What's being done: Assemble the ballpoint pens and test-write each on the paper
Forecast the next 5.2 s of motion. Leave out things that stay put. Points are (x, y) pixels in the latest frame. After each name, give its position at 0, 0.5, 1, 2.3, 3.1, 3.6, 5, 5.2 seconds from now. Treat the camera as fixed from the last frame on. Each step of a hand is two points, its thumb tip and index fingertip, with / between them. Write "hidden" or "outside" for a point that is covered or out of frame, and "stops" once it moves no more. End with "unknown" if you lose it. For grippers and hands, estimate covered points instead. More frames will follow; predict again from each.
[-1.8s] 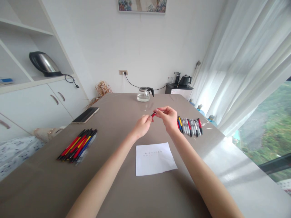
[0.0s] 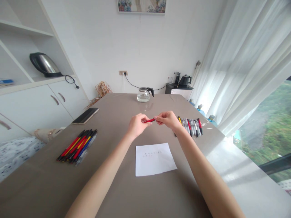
red ballpoint pen with black ends: (153, 120) (150, 124) (164, 113) (167, 142) stops
left hand: (152, 124)/(149, 123) (154, 118)/(152, 119) (173, 133)/(167, 119) (185, 208)/(169, 168) stops
right hand: (156, 117)/(157, 121) (153, 116)/(154, 115) (151, 123)/(151, 123) (155, 148)/(159, 152) stops

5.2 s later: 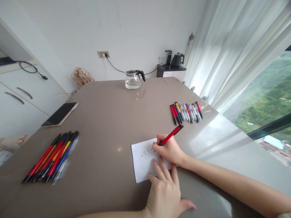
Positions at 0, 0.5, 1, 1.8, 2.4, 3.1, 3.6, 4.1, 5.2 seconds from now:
red ballpoint pen with black ends: (170, 136) (159, 126) (160, 128) (171, 112) stops
white sheet of paper: (151, 159) (154, 157) (154, 157) (154, 156) (157, 153) (159, 155) stops
right hand: (156, 144)/(162, 147) (173, 119)/(167, 112) (166, 126)/(167, 123) (174, 124)/(169, 122) (176, 122)/(170, 118) (175, 119)/(174, 114) (175, 119)/(174, 114) (176, 119)/(174, 114) (172, 97)/(172, 115)

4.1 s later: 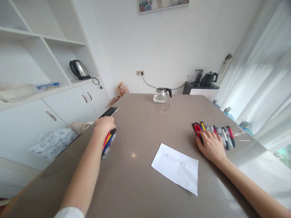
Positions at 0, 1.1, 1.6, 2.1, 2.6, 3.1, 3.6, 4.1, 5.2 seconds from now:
red ballpoint pen barrel: hidden (180, 124) (180, 127) (178, 125) (174, 125) (173, 126) (173, 126) (172, 126) (164, 127)
black pen grip and tip section: hidden (195, 124) (192, 127) (191, 126) (187, 126) stops
left hand: (117, 126)/(112, 125) (178, 128)/(178, 124) (179, 128)/(175, 132) (176, 126)/(175, 129) (170, 125)/(169, 128) (169, 126)/(167, 129) (169, 126)/(167, 129) (168, 126)/(166, 129) (172, 129)/(160, 132)
right hand: (199, 139)/(198, 134) (197, 118)/(195, 133) (191, 121)/(193, 133) (192, 120)/(194, 134) (188, 126)/(184, 124) (189, 125)/(184, 121) (190, 124)/(184, 121) (187, 127)/(184, 121) (189, 126)/(186, 123)

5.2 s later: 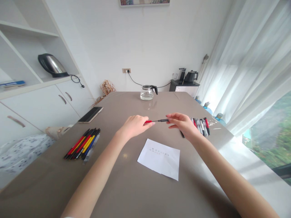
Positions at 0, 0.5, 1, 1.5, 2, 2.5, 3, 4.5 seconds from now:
black pen grip and tip section: (164, 121) (165, 120) (165, 122) (167, 135) stops
thin pen ink refill: (155, 121) (152, 121) (152, 122) (156, 127) (156, 130) (157, 129) (158, 127) (163, 123)
left hand: (154, 124)/(144, 127) (148, 122)/(145, 126) (145, 123)/(142, 128) (154, 137)/(148, 133) (154, 144)/(147, 136) (154, 131)/(150, 134) (151, 129)/(148, 134) (157, 128)/(156, 133)
right hand: (169, 120)/(167, 117) (170, 120)/(168, 117) (169, 120)/(170, 120) (167, 129)/(165, 129) (166, 130)/(165, 130) (163, 127)/(164, 132) (166, 126)/(167, 131) (161, 126)/(160, 130)

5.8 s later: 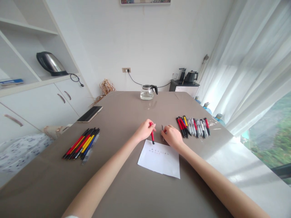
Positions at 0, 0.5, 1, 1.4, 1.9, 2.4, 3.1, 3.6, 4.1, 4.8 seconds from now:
red ballpoint pen barrel: (152, 133) (153, 125) (154, 126) (154, 127) (154, 129) (154, 128) (151, 129) (153, 126) (152, 122) (151, 121)
black pen clicker cap: (153, 142) (159, 130) (161, 130) (163, 131) (165, 131) (162, 130) (160, 129) (161, 128) (164, 128) (162, 130)
left hand: (156, 125)/(154, 127) (154, 120)/(151, 122) (156, 127)/(156, 130) (156, 128)/(156, 131) (156, 129)/(156, 132) (152, 129)/(152, 130) (154, 132)/(146, 134) (149, 128)/(150, 128) (150, 127)/(150, 126) (155, 127)/(153, 128)
right hand: (164, 131)/(166, 134) (159, 130)/(156, 131) (162, 128)/(158, 130) (161, 129)/(162, 135) (159, 130)/(166, 137) (163, 131)/(163, 132) (165, 131)/(163, 131) (165, 131)/(161, 127) (164, 130)/(164, 128) (162, 130)/(165, 129)

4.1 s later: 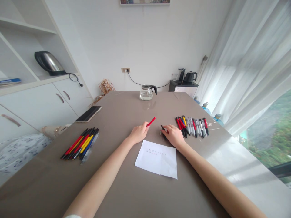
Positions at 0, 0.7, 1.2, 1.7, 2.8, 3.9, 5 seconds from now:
red ballpoint pen barrel: (151, 122) (151, 122) (149, 120) (143, 123) (144, 128) (144, 119) (150, 114)
left hand: (149, 127)/(149, 126) (154, 127)/(153, 128) (151, 125)/(150, 126) (146, 125)/(142, 119) (139, 125)/(146, 125) (144, 119)/(144, 117) (149, 111)/(151, 110)
right hand: (163, 130)/(163, 128) (162, 130)/(164, 129) (166, 127)/(166, 130) (176, 122)/(172, 123) (174, 122)/(170, 124) (168, 125)/(166, 126) (149, 138)/(149, 141)

